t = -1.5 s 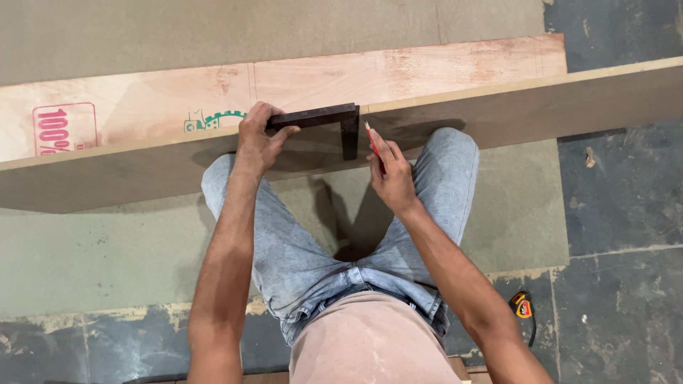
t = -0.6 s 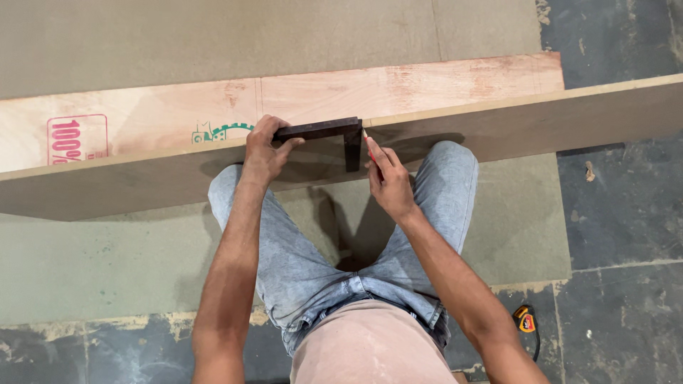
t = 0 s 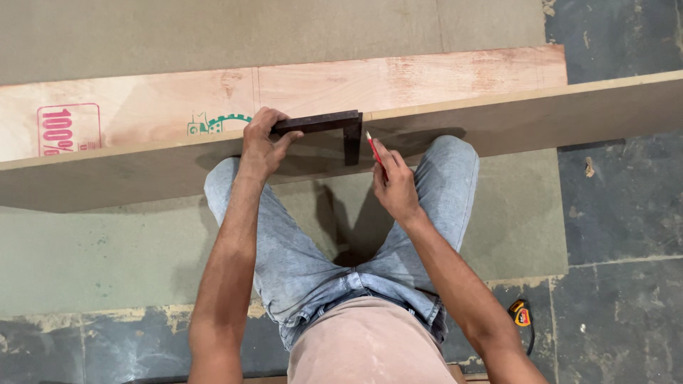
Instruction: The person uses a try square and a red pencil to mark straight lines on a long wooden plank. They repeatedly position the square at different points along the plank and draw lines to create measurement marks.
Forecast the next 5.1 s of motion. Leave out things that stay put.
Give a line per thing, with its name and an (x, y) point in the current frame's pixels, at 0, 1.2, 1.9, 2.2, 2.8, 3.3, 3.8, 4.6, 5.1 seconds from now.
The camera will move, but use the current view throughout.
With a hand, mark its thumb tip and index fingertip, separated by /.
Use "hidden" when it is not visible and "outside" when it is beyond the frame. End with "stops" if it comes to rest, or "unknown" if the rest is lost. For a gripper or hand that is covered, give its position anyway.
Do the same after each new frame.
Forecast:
black try square: (341, 123) (342, 122) (343, 122) (342, 123) (343, 125) (343, 127) (342, 127) (351, 110) (351, 109)
red pencil: (376, 153) (372, 141) (373, 153) (376, 151) (368, 170) (369, 165) (397, 145) (385, 143) (381, 138)
left hand: (302, 134)/(286, 121) (301, 133)/(286, 122) (302, 134)/(287, 122) (301, 135)/(287, 122) (301, 137)/(286, 125) (302, 140)/(289, 128) (301, 138)/(284, 127) (311, 121)/(293, 110) (310, 120)/(294, 106)
right hand: (377, 165)/(375, 140) (372, 159)/(369, 134) (373, 163)/(372, 142) (374, 160)/(373, 136) (368, 180)/(367, 163) (375, 175)/(368, 153) (399, 157)/(400, 144) (384, 154)/(387, 128) (381, 150)/(383, 124)

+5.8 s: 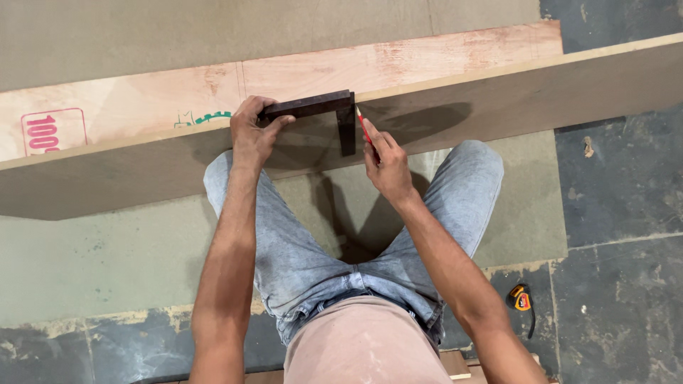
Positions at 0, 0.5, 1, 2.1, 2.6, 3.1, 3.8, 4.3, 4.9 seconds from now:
red pencil: (366, 130) (364, 129) (374, 123) (364, 151) (380, 122) (362, 123) (363, 163) (398, 123) (368, 172)
left hand: (294, 119)/(275, 107) (293, 120)/(275, 108) (294, 121)/(275, 107) (295, 124)/(276, 111) (294, 122)/(275, 109) (293, 122)/(275, 109) (293, 122)/(274, 110) (286, 121)/(265, 112) (256, 100)/(259, 104)
right hand: (367, 146)/(366, 118) (366, 147)/(366, 120) (372, 139)/(373, 112) (372, 164)/(366, 150) (383, 139)/(385, 114) (370, 159)/(366, 116) (367, 177)/(360, 145) (393, 135)/(397, 117) (350, 160)/(344, 180)

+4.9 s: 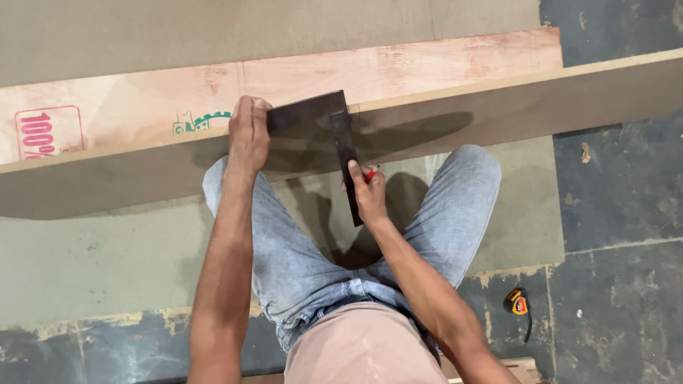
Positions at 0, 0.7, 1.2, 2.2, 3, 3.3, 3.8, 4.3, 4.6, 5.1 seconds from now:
black try square: (334, 114) (502, 102) (525, 121) (261, 103) (158, 45) (120, 44) (55, 111) (52, 149) (71, 162) (31, 170)
red pencil: (370, 175) (494, 187) (517, 206) (285, 193) (217, 132) (172, 141) (77, 215) (102, 210) (123, 205) (99, 193)
long brown MDF plank: (336, 139) (350, 149) (380, 124) (273, 162) (317, 143) (284, 144) (186, 158) (128, 173) (125, 172) (133, 167)
left hand: (260, 101)/(262, 106) (250, 168)/(229, 163) (335, 134)/(321, 125) (210, 171)/(184, 139) (194, 153)/(170, 137) (197, 150)/(187, 141) (61, 176)/(47, 157) outside (6, 170)/(4, 150) (19, 178)/outside
right hand: (352, 163)/(346, 183) (479, 166)/(463, 175) (503, 182)/(486, 190) (267, 171)/(266, 183) (183, 118)/(191, 135) (143, 129)/(152, 147) (55, 185)/(68, 191) (81, 196)/(94, 215) (105, 197)/(120, 209) (91, 185)/(94, 182)

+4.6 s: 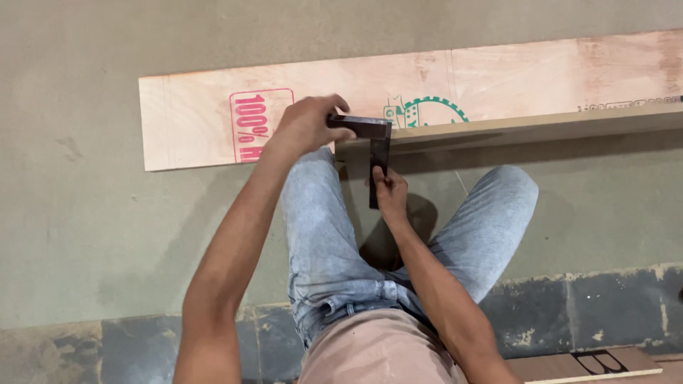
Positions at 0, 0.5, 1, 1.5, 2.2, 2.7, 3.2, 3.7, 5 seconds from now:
red pencil: (388, 180) (408, 162) (401, 157) (397, 157) (391, 154) (389, 154) (391, 156) (389, 155) (392, 160)
long brown MDF plank: (523, 130) (528, 126) (524, 127) (538, 128) (540, 127) (535, 129) (535, 128) (530, 128) (524, 127)
left hand: (350, 135)/(341, 116) (354, 144)/(338, 127) (347, 146)/(336, 131) (354, 141)/(346, 129) stops
right hand: (376, 172)/(377, 186) (400, 154)/(403, 152) (400, 165)/(400, 151) (398, 166)/(402, 148) (389, 167)/(393, 144) (386, 163)/(390, 140) (387, 163)/(390, 143) (386, 161)/(388, 141) (388, 172)/(394, 149)

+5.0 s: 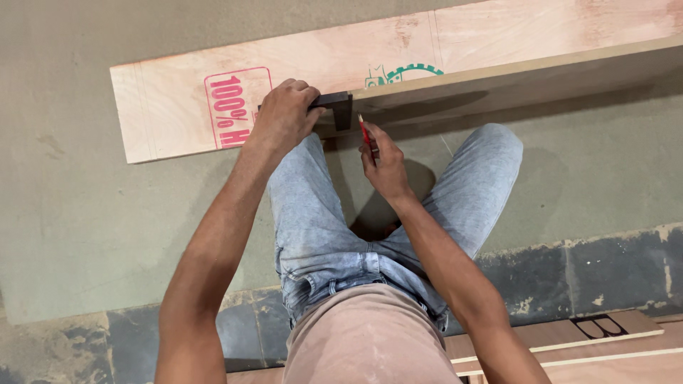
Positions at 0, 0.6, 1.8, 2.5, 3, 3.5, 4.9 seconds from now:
black try square: (337, 102) (338, 103) (337, 102) (337, 102) (337, 103) (335, 104) (316, 109)
red pencil: (366, 134) (364, 132) (363, 128) (366, 129) (363, 126) (359, 137) (393, 148)
long brown MDF plank: (502, 87) (500, 88) (500, 88) (499, 87) (500, 86) (494, 89) (524, 81)
left hand: (321, 112)/(314, 101) (318, 113)/(314, 101) (319, 112)/(314, 103) (320, 112)/(315, 103) (320, 113)/(315, 104) (319, 113)/(315, 103) (300, 117)/(295, 109)
right hand: (364, 147)/(367, 122) (363, 144)/(364, 120) (362, 138)/(362, 114) (364, 137)/(364, 115) (361, 135)/(362, 110) (362, 143)/(361, 123) (392, 154)/(394, 141)

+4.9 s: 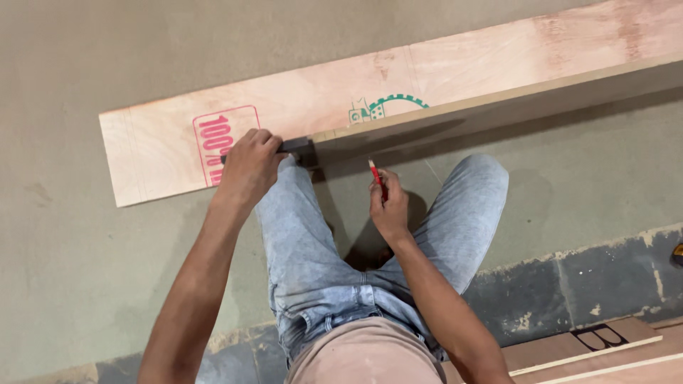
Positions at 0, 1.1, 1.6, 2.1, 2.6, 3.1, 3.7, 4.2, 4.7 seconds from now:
black try square: (299, 147) (357, 166) (339, 142) (324, 141) (323, 140) (324, 139) (323, 136) (321, 132) (320, 132)
red pencil: (377, 177) (377, 177) (382, 175) (382, 177) (378, 176) (378, 175) (374, 171) (374, 163) (370, 160)
long brown MDF plank: (491, 111) (602, 109) (675, 81) (672, 81) (660, 79) (649, 76) (647, 74) (617, 79) (606, 88)
left hand: (284, 155)/(278, 148) (347, 172)/(342, 159) (320, 151)/(311, 142) (306, 146)/(299, 131) (309, 147)/(299, 135) (314, 145)/(299, 136) (312, 139)/(297, 129) stops
right hand: (376, 183)/(377, 171) (381, 182)/(381, 171) (377, 180)/(380, 171) (378, 180)/(379, 166) (374, 178)/(373, 167) (374, 176)/(373, 166) (371, 171)/(370, 161) (369, 162)/(364, 159) (367, 164)/(361, 157)

